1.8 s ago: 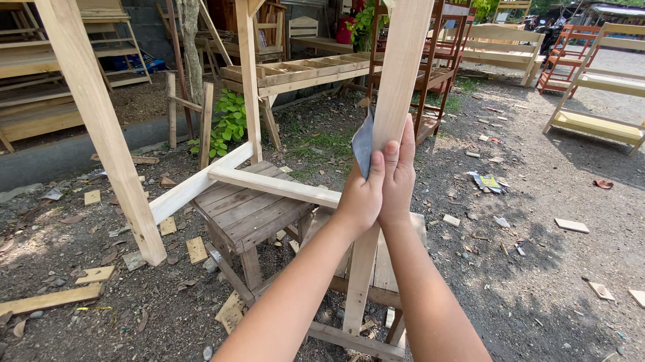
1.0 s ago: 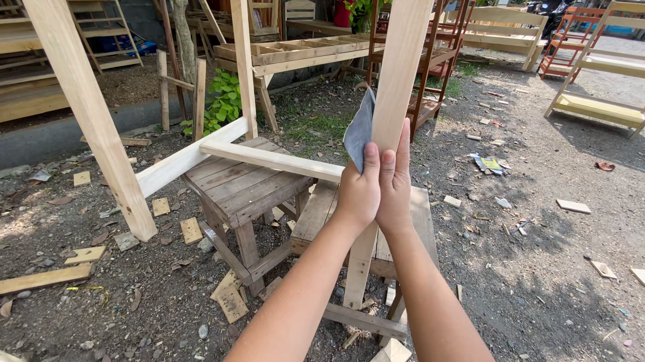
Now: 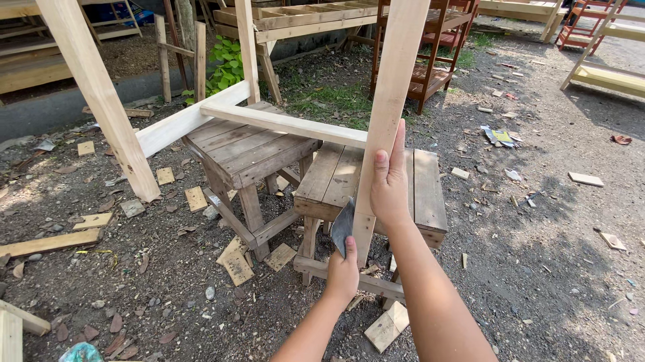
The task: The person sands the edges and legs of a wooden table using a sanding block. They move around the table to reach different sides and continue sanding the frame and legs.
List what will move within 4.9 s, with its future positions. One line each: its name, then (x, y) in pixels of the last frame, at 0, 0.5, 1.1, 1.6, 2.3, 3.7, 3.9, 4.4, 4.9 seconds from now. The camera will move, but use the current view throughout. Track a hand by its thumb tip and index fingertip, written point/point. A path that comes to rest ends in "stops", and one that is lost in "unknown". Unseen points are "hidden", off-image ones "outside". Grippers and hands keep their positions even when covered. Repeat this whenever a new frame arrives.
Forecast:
folded sandpaper sheet, grey with tan backing: (343, 227) (340, 230) (338, 209) (336, 237) (340, 197) (339, 214) (338, 233) (343, 196) (357, 120)
left hand: (355, 216)/(361, 220) (350, 229)/(358, 244) (345, 224)/(360, 234) (345, 234)/(352, 237) (347, 215)/(361, 225) (348, 226)/(358, 240) (348, 234)/(354, 248) (352, 208)/(363, 208) (364, 152)/(379, 154)
right hand: (381, 152)/(403, 123) (376, 156)/(399, 127) (375, 160)/(397, 132) (375, 161)/(397, 132) (373, 169)/(396, 141) (372, 170)/(394, 143) (372, 170)/(395, 142) (374, 173)/(394, 146) (394, 130)/(413, 100)

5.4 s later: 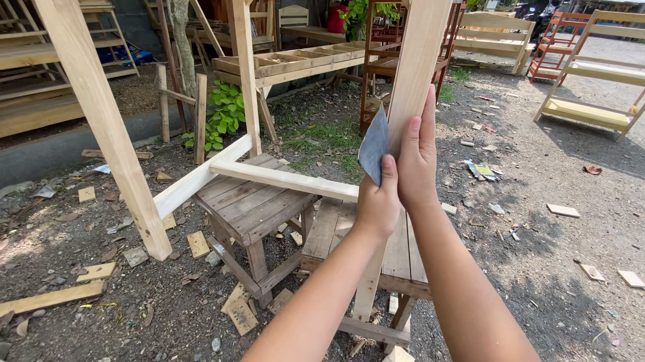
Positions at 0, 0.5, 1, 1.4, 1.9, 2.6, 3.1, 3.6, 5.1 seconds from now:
folded sandpaper sheet, grey with tan backing: (374, 147) (369, 146) (371, 131) (345, 95) (336, 130) (300, 125) (300, 140) (295, 120) (354, 155)
left hand: (384, 164)/(390, 159) (383, 141)/(400, 143) (376, 127)/(397, 144) (333, 63)/(371, 63) (330, 102)/(360, 101) (295, 107)/(322, 106) (290, 124)/(310, 120) (318, 118)/(321, 127) (378, 184)/(370, 145)
right hand: (413, 120)/(429, 89) (409, 162)/(427, 136) (411, 149)/(428, 126) (424, 74)/(427, 73) (419, 109)/(424, 111) (376, 114)/(385, 115) (357, 108)/(364, 112) (351, 114)/(363, 118) (393, 100)/(388, 99)

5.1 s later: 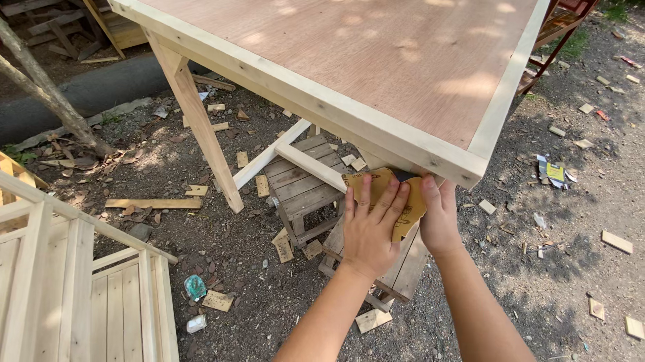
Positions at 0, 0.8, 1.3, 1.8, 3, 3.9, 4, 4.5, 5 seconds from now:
folded sandpaper sheet, grey with tan backing: (385, 199) (376, 199) (379, 192) (374, 217) (456, 242) (465, 241) (479, 225) (480, 234) (479, 260)
left hand: (397, 229)/(401, 198) (397, 229)/(396, 193) (405, 214)/(393, 180) (398, 229)/(390, 194) (415, 167)/(409, 127) (432, 149)/(420, 114) (434, 146)/(422, 113) (429, 154)/(417, 120) (431, 158)/(420, 122)
right hand: (428, 178)/(436, 154) (449, 169)/(421, 162) (438, 161)/(406, 151) (441, 162)/(416, 148) (447, 272)/(477, 263) (419, 232)/(441, 213) (421, 231)/(450, 213) (426, 239)/(452, 221) (441, 251)/(447, 223)

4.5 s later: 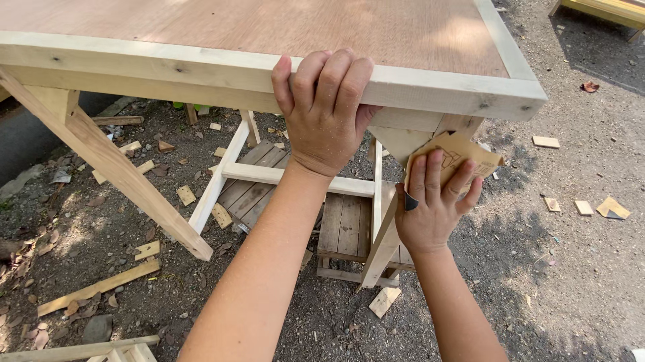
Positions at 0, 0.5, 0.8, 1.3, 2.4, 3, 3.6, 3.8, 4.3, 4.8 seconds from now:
folded sandpaper sheet, grey with tan backing: (450, 163) (456, 187) (452, 182) (442, 186) (438, 186) (429, 174) (417, 160) (425, 180) (419, 161) (449, 179)
left hand: (389, 97)/(367, 64) (392, 100)/(370, 66) (384, 95)/(361, 66) (365, 91)/(349, 66) (363, 92)/(340, 67) (357, 96)/(330, 70) (360, 99)/(336, 72) (361, 100)/(336, 72) (364, 100)/(340, 71) (362, 95)/(340, 71)
right hand: (403, 188)/(422, 161) (419, 193)/(416, 165) (422, 194)/(405, 166) (414, 200)/(396, 177) (406, 200)/(385, 178) (395, 201)/(389, 177) (380, 195)/(388, 166) (382, 192)/(390, 165) (391, 187)/(386, 162) (414, 194)/(396, 172)

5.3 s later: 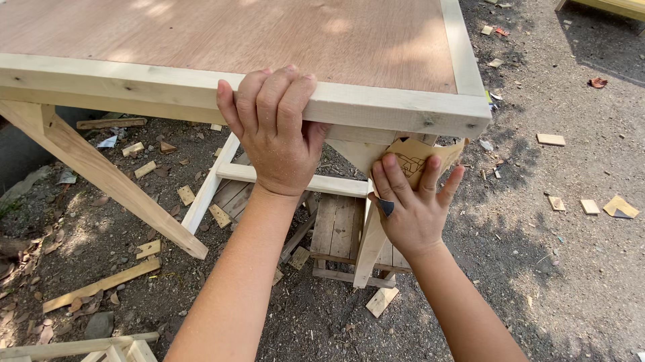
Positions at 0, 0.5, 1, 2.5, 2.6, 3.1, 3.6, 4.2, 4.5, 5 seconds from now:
folded sandpaper sheet, grey with tan backing: (418, 162) (412, 161) (422, 187) (417, 189) (402, 173) (391, 166) (412, 188) (427, 176) (432, 178) (446, 187)
left hand: (337, 106)/(312, 82) (343, 104)/(316, 75) (346, 105)/(318, 78) (344, 106)/(318, 81) (344, 107)/(318, 82) (343, 111)/(319, 88) (345, 111)/(323, 88) (352, 99)/(336, 78) (357, 97)/(337, 75) (362, 94)/(339, 68)
right hand: (376, 188)/(376, 163) (372, 195)/(375, 168) (388, 194)/(372, 169) (367, 190)/(351, 164) (363, 187)/(348, 160) (357, 185)/(342, 159) (368, 194)/(354, 168) (379, 186)/(365, 160) (387, 185)/(366, 160) (391, 194)/(382, 162)

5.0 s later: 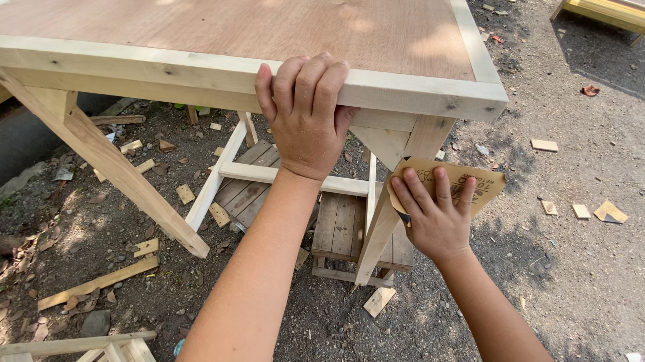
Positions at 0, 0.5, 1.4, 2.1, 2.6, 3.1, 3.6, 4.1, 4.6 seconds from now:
folded sandpaper sheet, grey with tan backing: (444, 186) (438, 179) (428, 169) (421, 196) (438, 199) (432, 163) (448, 158) (437, 193) (446, 166)
left hand: (366, 92)/(344, 67) (365, 94)/(347, 70) (369, 95)/(347, 69) (367, 97)/(348, 75) (370, 101)/(352, 75) (367, 107)/(349, 77) (364, 110)/(361, 80) (357, 104)/(358, 76) (362, 103)/(361, 74)
right hand: (391, 193)/(382, 161) (393, 190)/(388, 160) (382, 188)/(388, 157) (385, 199)/(382, 170) (395, 201)/(391, 173) (389, 194)/(387, 168) (401, 179)/(409, 150) (392, 204)/(404, 176) (401, 187)/(405, 159)

